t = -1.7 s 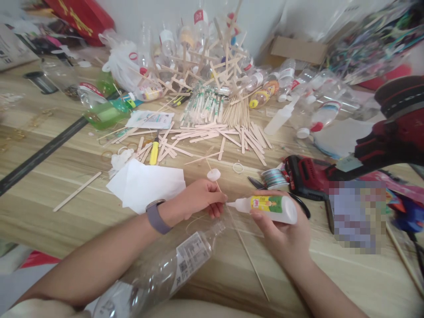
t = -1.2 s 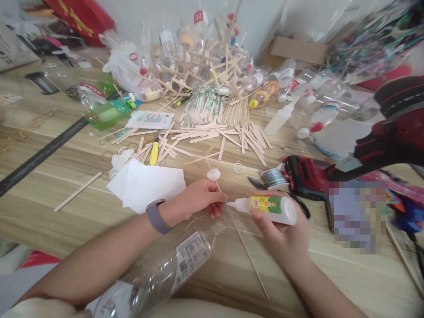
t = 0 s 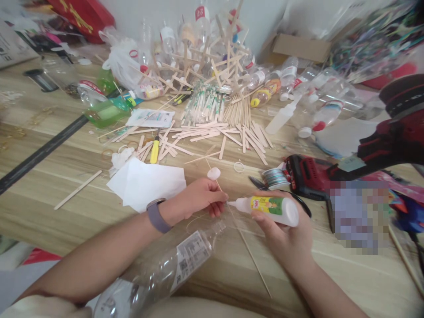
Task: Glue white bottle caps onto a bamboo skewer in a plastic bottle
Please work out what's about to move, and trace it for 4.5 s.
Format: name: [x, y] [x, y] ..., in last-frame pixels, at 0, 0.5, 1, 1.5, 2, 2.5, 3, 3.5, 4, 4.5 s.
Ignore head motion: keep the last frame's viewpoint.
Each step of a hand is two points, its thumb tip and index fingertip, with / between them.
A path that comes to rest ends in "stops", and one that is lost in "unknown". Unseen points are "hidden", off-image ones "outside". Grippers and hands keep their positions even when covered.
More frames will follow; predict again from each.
white glue bottle with yellow-green label: [269, 208] [269, 208] [271, 205] [280, 187] [281, 180] [249, 177] stops
bamboo skewer with white bottle cap: [235, 221] [236, 220] [236, 219] [238, 225] [238, 226] [238, 226] [238, 226] [241, 226] [244, 233] [245, 233]
right hand: [249, 208]/[253, 198] [250, 208]/[254, 197] [251, 204]/[255, 195] [267, 190]/[272, 180] [280, 185]/[271, 172] [236, 182]/[242, 171] [231, 210]/[233, 207] [233, 203]/[233, 209] [230, 202]/[233, 209] [238, 200]/[237, 205]

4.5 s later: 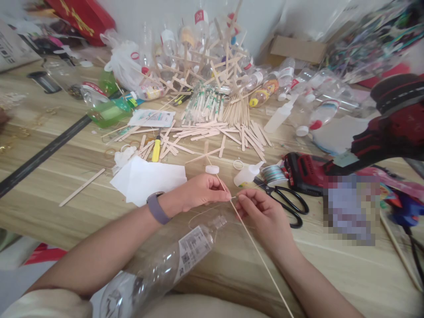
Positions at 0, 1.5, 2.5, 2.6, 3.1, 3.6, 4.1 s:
bamboo skewer with white bottle cap: [244, 226] [239, 217] [250, 226] [249, 227] [244, 219] [238, 209] [238, 210]
left hand: [235, 197]/[229, 201] [233, 196]/[229, 201] [241, 203]/[237, 205] [239, 200]/[236, 205] [234, 195]/[230, 200] stops
right hand: [238, 195]/[237, 200] [233, 200]/[233, 196] [232, 205]/[232, 210] [232, 204]/[230, 207] [232, 203]/[234, 206] [229, 198]/[234, 203] [232, 197]/[235, 203]

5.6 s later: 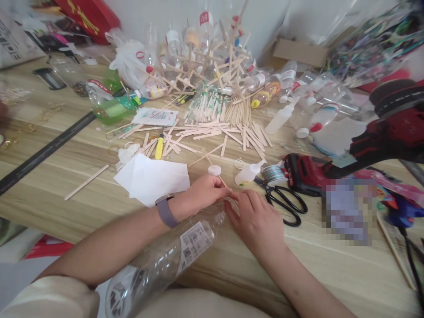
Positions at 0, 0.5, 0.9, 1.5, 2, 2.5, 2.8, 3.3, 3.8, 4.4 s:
bamboo skewer with white bottle cap: [236, 201] [231, 192] [232, 193] [233, 195] [234, 198] [245, 216] [245, 215] [243, 209] [246, 219] [253, 224]
left hand: [235, 191]/[228, 198] [233, 193]/[227, 199] [234, 190]/[226, 197] [234, 192]/[224, 196] [232, 191]/[225, 196] [232, 190]/[226, 196] [233, 189]/[226, 197] [233, 190]/[226, 199] [236, 193]/[231, 201] [240, 199]/[237, 198]

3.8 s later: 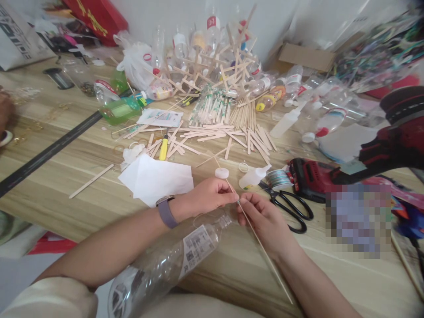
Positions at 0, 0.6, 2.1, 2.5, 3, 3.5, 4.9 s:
bamboo skewer with white bottle cap: [250, 224] [258, 230] [244, 211] [237, 203] [240, 208] [244, 213] [241, 216]
left hand: [241, 197]/[235, 205] [246, 203]/[242, 202] [240, 194]/[229, 203] [238, 195]/[227, 204] [238, 195]/[226, 203] [237, 195]/[229, 202] [236, 200]/[232, 204]
right hand: [239, 196]/[239, 210] [242, 201]/[242, 208] [235, 203]/[236, 206] [234, 204]/[233, 205] [237, 204]/[237, 208] [237, 203]/[233, 206] [236, 200]/[238, 207]

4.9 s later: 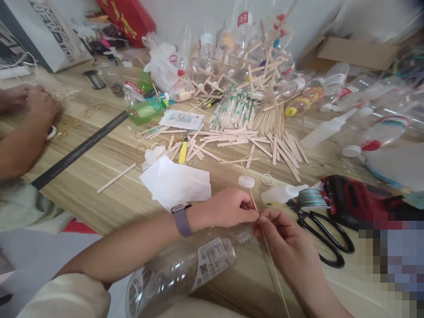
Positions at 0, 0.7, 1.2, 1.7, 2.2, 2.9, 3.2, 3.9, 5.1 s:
white glue bottle with yellow-green label: [280, 194] [280, 194] [279, 195] [282, 203] [285, 214] [272, 192] [278, 194] stops
bamboo skewer with white bottle cap: [264, 236] [262, 239] [262, 236] [263, 234] [263, 234] [263, 235] [265, 236] [266, 234] [260, 220]
left hand: [259, 218]/[254, 221] [256, 222]/[252, 222] [253, 212]/[251, 214] [252, 211]/[252, 212] [254, 217]/[254, 215] [254, 215]/[254, 213] [254, 214]/[254, 213] [255, 218]/[255, 218] [265, 218]/[260, 217]
right hand: [258, 217]/[259, 224] [260, 222]/[259, 223] [271, 203]/[285, 194] unknown

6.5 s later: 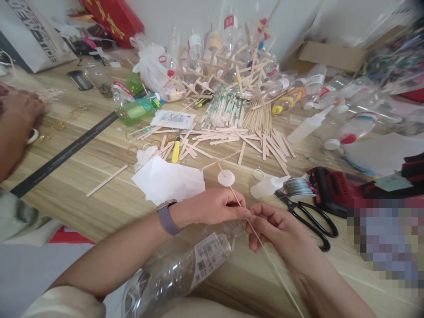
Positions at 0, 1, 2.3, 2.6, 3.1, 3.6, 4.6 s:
white glue bottle with yellow-green label: [267, 187] [267, 187] hidden [297, 200] [305, 203] [303, 207] [299, 218]
bamboo skewer with white bottle cap: [256, 234] [258, 244] [262, 237] [262, 235] [259, 236] [261, 236] [257, 238]
left hand: [256, 216]/[240, 222] [260, 232]/[242, 229] [249, 212]/[239, 215] [251, 213]/[240, 214] [248, 213]/[243, 217] [249, 213]/[242, 217] [255, 216]/[242, 219]
right hand: [245, 214]/[247, 226] [241, 225]/[251, 229] unknown

